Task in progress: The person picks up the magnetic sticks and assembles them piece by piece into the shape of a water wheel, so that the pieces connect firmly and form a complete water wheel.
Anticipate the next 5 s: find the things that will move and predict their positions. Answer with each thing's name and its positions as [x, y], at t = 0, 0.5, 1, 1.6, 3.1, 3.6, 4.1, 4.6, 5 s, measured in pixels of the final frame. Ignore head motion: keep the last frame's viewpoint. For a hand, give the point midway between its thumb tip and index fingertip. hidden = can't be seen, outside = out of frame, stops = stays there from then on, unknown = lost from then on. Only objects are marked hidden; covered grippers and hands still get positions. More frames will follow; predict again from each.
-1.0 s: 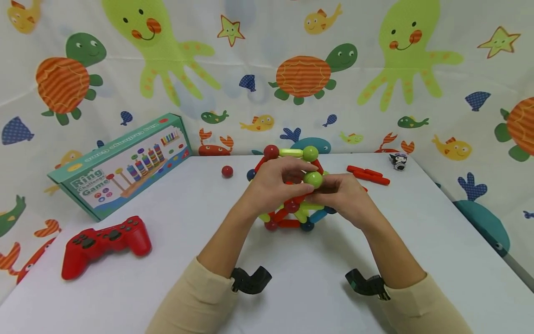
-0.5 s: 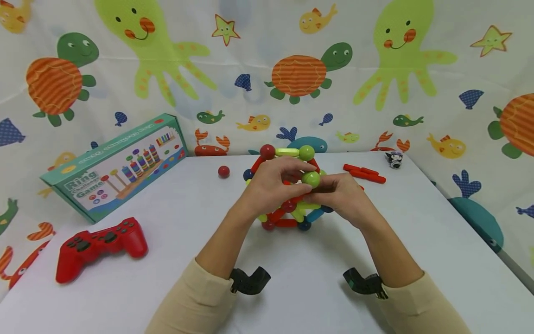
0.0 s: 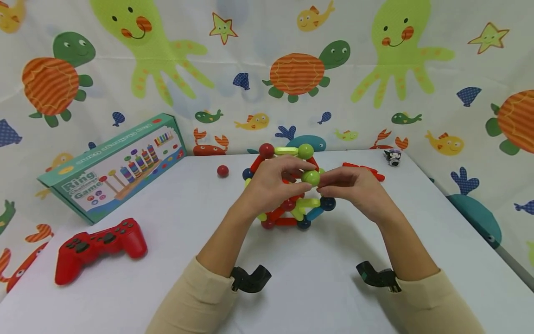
red magnetic ball: [223, 171] [223, 171] [223, 171] [223, 171] [223, 171] [223, 171] [223, 177] [224, 187] [225, 184]
red magnetic stick: [357, 186] [357, 186] [347, 181] [321, 190] stops
left hand: [309, 178] [308, 178] [307, 177] [307, 177] [215, 166] [214, 166] [224, 178] stops
right hand: [315, 185] [350, 180] [341, 183] [318, 189] [323, 172] [353, 169] [349, 175] [350, 183] [344, 177]

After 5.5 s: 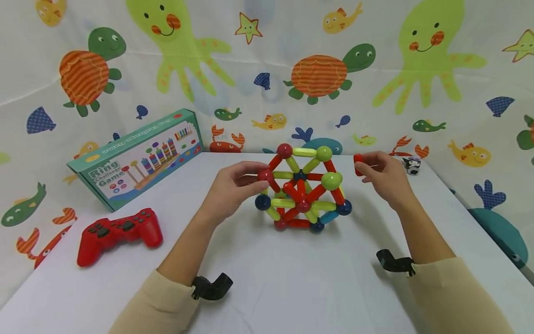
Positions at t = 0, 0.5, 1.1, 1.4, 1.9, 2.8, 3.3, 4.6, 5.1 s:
red magnetic ball: [265, 176] [281, 181] stops
red magnetic stick: [359, 165] [351, 160] [333, 147] [322, 147] [295, 155] [263, 170] [267, 189] [272, 191] [272, 191]
left hand: [261, 175] [278, 179] [280, 176] [277, 169] [280, 156] [256, 174] [261, 194] [266, 194] [266, 194]
right hand: [354, 159] [346, 156] [328, 148] [316, 149] [296, 150] [281, 169] [278, 183] [325, 153] [383, 185]

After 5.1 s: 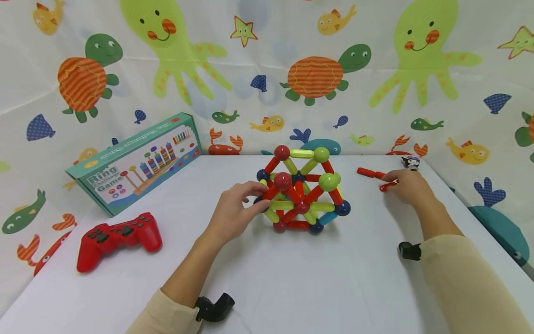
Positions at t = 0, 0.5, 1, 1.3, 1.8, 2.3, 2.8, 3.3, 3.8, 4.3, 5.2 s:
red magnetic stick: [387, 186] [375, 185] [357, 164] [337, 160] [328, 160] [324, 168] stops
red magnetic stick: [381, 175] [381, 175] [381, 175] [381, 175] [381, 175] [381, 175] [381, 175] [381, 175] [371, 174] [364, 188] [346, 169]
red magnetic stick: [365, 173] [365, 173] [365, 173] [365, 173] [365, 173] [365, 173] [365, 173] [365, 173] [363, 174] [357, 188] [374, 204]
right hand: [382, 185] [370, 188] [352, 162] [333, 153] [323, 152] [316, 163] [331, 156] [371, 174] [364, 178] [357, 192] [356, 164]

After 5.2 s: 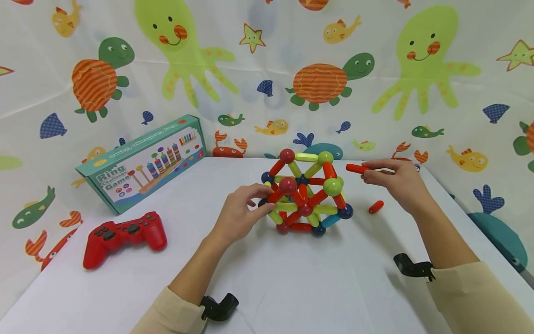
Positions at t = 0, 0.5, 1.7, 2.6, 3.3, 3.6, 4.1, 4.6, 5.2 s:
red magnetic stick: [357, 169] [342, 154] [291, 162] [290, 169] stops
left hand: [269, 199] [269, 199] [270, 199] [270, 199] [280, 192] stops
right hand: [359, 168] [347, 145] [289, 152] [285, 158] [284, 164] [285, 164] [302, 159] [337, 165] [365, 195]

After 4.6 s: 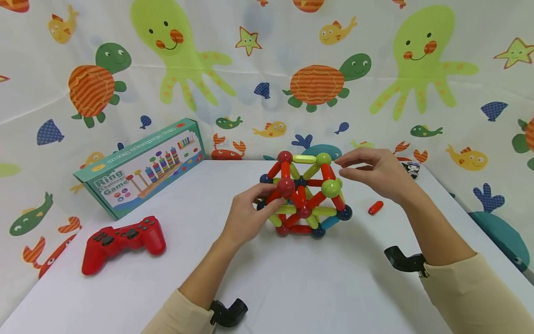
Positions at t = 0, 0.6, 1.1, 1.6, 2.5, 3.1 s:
red magnetic stick: [375, 208] [375, 208] [376, 207] [366, 198] [317, 171] [307, 183]
right hand: [335, 166] [364, 196] [370, 209] [360, 199] [312, 171] [303, 185]

